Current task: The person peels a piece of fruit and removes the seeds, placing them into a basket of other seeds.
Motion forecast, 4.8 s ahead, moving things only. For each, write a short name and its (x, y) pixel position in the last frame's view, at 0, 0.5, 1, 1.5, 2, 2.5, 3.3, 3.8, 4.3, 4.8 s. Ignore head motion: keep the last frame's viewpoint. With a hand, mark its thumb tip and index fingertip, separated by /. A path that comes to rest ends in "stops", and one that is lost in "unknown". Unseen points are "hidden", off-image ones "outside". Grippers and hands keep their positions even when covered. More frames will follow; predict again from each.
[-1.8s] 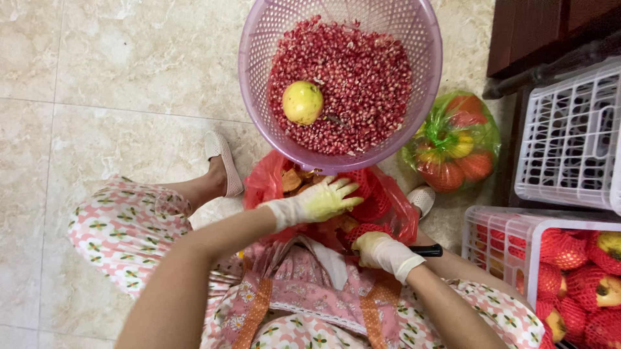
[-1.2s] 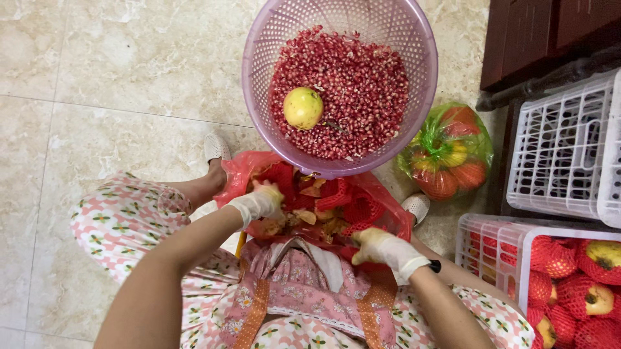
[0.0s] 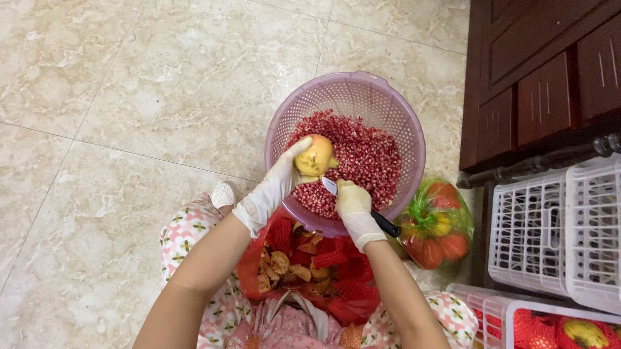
yellow-red pomegranate: (314, 156) (334, 166) (336, 175) (336, 179) (341, 183) (338, 191) (340, 193) (340, 191) (307, 161) (307, 161)
black-handled knife: (364, 208) (346, 257) (373, 242) (377, 250) (380, 256) hidden hidden (364, 232) (367, 242) (360, 240)
pomegranate crown piece: hidden hidden hidden hidden hidden hidden hidden (362, 170) (352, 177) (345, 187)
left hand: (307, 141)/(320, 146) (321, 159)/(339, 150) (343, 193)/(337, 154) (339, 185)/(339, 159) (342, 178)/(337, 159) (333, 170)/(350, 185) (337, 175)/(348, 180) (343, 186)/(341, 171) (355, 169)/(353, 161) (345, 166)/(344, 173)
right hand: (342, 193)/(341, 189) (332, 251)/(334, 237) (360, 198)/(359, 178) (356, 207)/(356, 184) (358, 212)/(362, 189) (357, 219)/(360, 190) (351, 208)/(359, 184) (377, 175)/(368, 200) (358, 189)/(351, 203) (361, 187)/(349, 201)

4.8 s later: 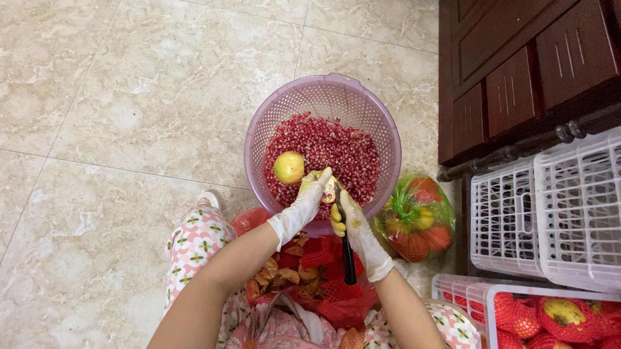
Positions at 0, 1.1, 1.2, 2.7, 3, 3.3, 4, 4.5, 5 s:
black-handled knife: (346, 240) (358, 231) (356, 230) (343, 238) (343, 237) (342, 238) (343, 234) (346, 245) (356, 238)
pomegranate crown piece: (329, 189) (338, 181) (337, 181) (328, 170) (326, 171) (324, 172) (323, 175) (324, 180) (317, 180)
left hand: (328, 169)/(327, 176) (332, 174)/(335, 177) (329, 176)/(334, 176) (325, 175)/(325, 176) (326, 178)/(325, 180) (326, 177)/(323, 182) (322, 179)/(320, 180) (322, 184)/(323, 174) (321, 178)/(310, 181)
right hand: (344, 188)/(334, 202) (361, 179)/(352, 202) (362, 180)/(351, 203) (334, 192)/(337, 175) (330, 193)/(336, 175) (331, 191)/(332, 177) (339, 186)/(337, 175) (328, 192)/(333, 174) (351, 186)/(339, 186)

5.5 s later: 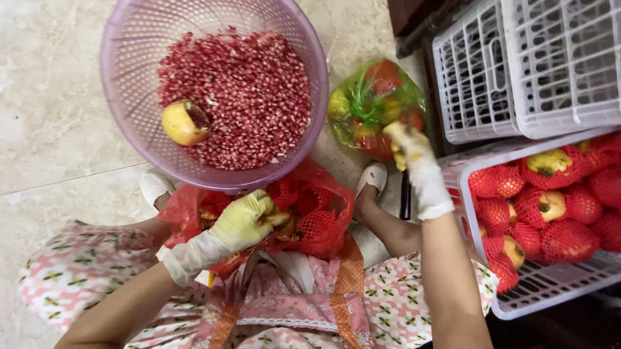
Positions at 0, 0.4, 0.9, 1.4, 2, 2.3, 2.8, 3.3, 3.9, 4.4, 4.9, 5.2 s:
yellow-red pomegranate: (185, 122) (185, 122) (185, 122) (218, 110) (228, 123) (228, 130) (232, 137) (232, 126) (236, 139) (238, 123) (241, 132) (235, 128)
black-handled knife: (406, 180) (373, 199) (374, 200) (390, 116) (295, 196) (308, 190) (304, 192) (299, 195) stops
left hand: (274, 223)/(267, 213) (276, 202)/(278, 185) (277, 207)/(285, 196) (238, 115)/(205, 98) (231, 118)/(226, 98) (238, 127)/(228, 102) (213, 110)/(248, 125) (233, 119)/(222, 104) (218, 115)/(256, 130) (227, 114)/(223, 102) (222, 117)/(245, 116) (211, 108)/(242, 115)
right hand: (394, 130)/(388, 134) (374, 184)/(376, 183) (379, 188)/(384, 188) (379, 134)/(389, 124) (255, 153)/(253, 123) (262, 152)/(265, 123) (272, 158)/(263, 126) (260, 158)/(259, 126) (275, 163)/(265, 123) (253, 158)/(256, 119) (269, 162)/(268, 118) (282, 159)/(272, 127)

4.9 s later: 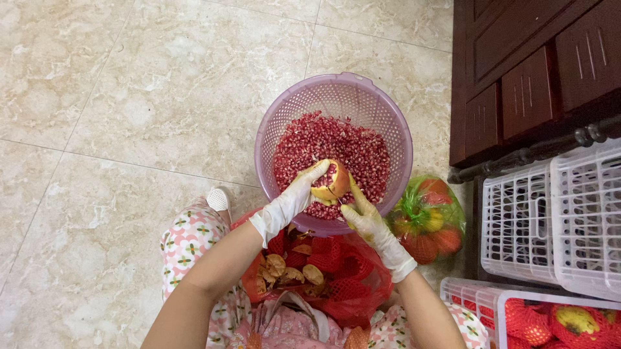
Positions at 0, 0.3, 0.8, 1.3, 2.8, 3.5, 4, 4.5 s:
yellow-red pomegranate: (330, 180) (325, 175) (331, 174) (328, 180) (328, 172) (330, 176) (343, 178) (335, 187)
black-handled knife: (361, 243) (361, 243) (360, 243) hidden (376, 249) (365, 237) (352, 220) (357, 230)
left hand: (323, 165)/(335, 170) (317, 156)/(331, 168) (335, 173)/(329, 155) (321, 158)/(339, 176) (319, 164)/(320, 159) (333, 170)/(326, 158) (344, 185)/(331, 160) (329, 165)/(326, 168)
right hand: (343, 209)/(351, 177) (351, 211)/(352, 185) (344, 202)/(341, 184) (345, 207)/(348, 179) (348, 202)/(360, 167) (352, 191)/(356, 177) (358, 165)/(343, 178) (344, 171)/(343, 173)

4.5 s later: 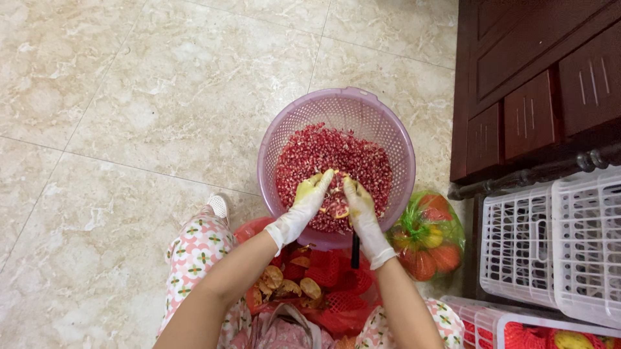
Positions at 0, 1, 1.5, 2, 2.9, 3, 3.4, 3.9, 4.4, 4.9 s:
yellow-red pomegranate: (336, 195) (328, 182) (328, 185) (327, 159) (335, 167) (339, 167) (340, 167) (341, 168) (343, 168) (334, 169)
black-handled knife: (356, 238) (348, 239) (341, 193) (385, 196) (361, 186) (357, 193) (344, 195) (346, 198) (357, 187) (385, 185)
left hand: (331, 172)/(327, 175) (306, 165)/(320, 180) (324, 164)/(326, 178) (324, 161)/(317, 159) (323, 167)/(336, 162) (331, 166)/(341, 161) (333, 161)/(343, 159) (339, 163)/(349, 161) (339, 164)/(348, 169) (324, 165)/(333, 163)
right hand: (346, 179)/(344, 181) (322, 206)/(329, 184) (337, 204)/(344, 175) (396, 182)/(387, 179) (356, 211)/(355, 210) (346, 208)/(342, 209) (344, 212)/(336, 213) (343, 212)/(334, 213) (350, 206)/(345, 207) (366, 204)/(356, 198)

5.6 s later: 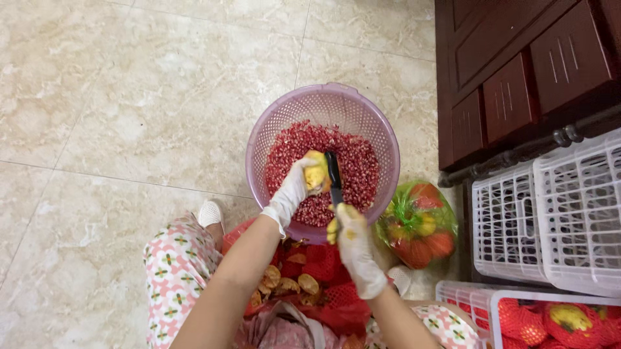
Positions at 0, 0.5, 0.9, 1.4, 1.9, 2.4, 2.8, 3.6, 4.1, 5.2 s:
yellow-red pomegranate: (315, 172) (320, 168) (321, 168) (323, 164) (324, 164) (321, 166) (325, 169) (324, 172) (320, 166) (328, 175)
black-handled knife: (336, 189) (337, 184) (328, 195) (350, 194) (355, 180) (341, 185) (340, 192) (376, 182) (339, 188) (355, 179)
right hand: (340, 202)/(328, 206) (341, 200)/(329, 205) (327, 215)/(319, 220) (341, 211)/(334, 211) (352, 208)/(345, 208) (348, 209)/(338, 211) (351, 203)/(339, 204) (365, 206)/(345, 205) (342, 204)/(330, 209) (354, 208)/(344, 207)

